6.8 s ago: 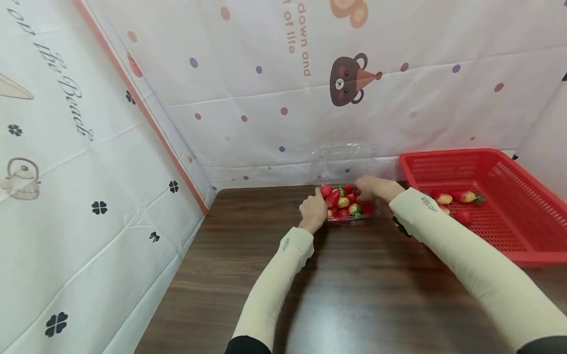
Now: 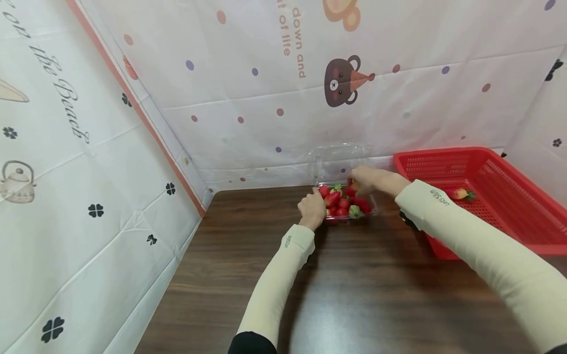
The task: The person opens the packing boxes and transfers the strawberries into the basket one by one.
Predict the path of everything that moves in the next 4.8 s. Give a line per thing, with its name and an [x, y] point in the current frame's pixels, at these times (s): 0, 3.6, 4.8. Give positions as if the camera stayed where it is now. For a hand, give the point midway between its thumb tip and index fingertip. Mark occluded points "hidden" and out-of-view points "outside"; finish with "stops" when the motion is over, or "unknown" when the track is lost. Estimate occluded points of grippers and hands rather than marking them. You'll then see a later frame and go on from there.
red strawberry with pale shoulder: [352, 189] [448, 202] [448, 202]
right hand: [356, 192] [427, 167] unknown

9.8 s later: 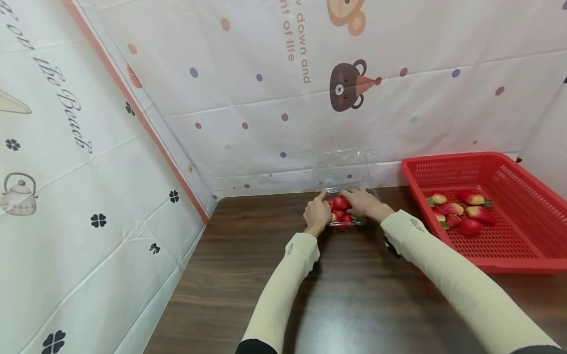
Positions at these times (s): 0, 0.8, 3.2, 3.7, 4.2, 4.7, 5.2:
plump yellow-topped strawberry: hidden [349, 201] hidden hidden [456, 208] stops

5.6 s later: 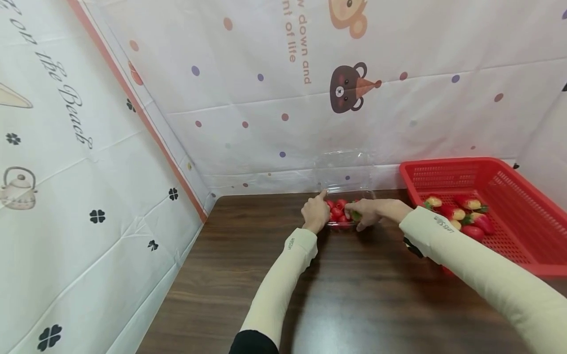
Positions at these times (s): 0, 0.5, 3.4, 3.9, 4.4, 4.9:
strawberry with large green leaves: [355, 215] [362, 206] [477, 218] stops
deep red strawberry: hidden hidden [365, 206] [359, 207] [353, 208] [353, 208]
right hand: [356, 226] [362, 214] [438, 183] [353, 204] [353, 210] [353, 214]

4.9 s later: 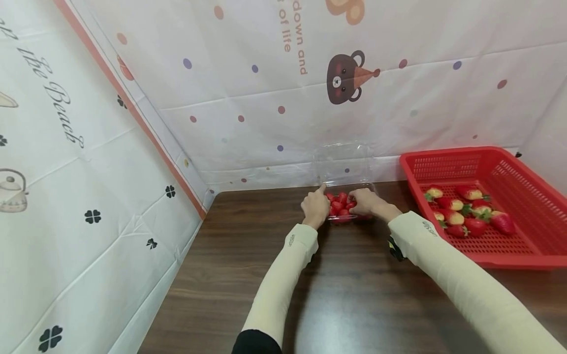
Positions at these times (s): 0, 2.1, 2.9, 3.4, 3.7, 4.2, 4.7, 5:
deep red strawberry: [353, 203] hidden hidden hidden [475, 209] stops

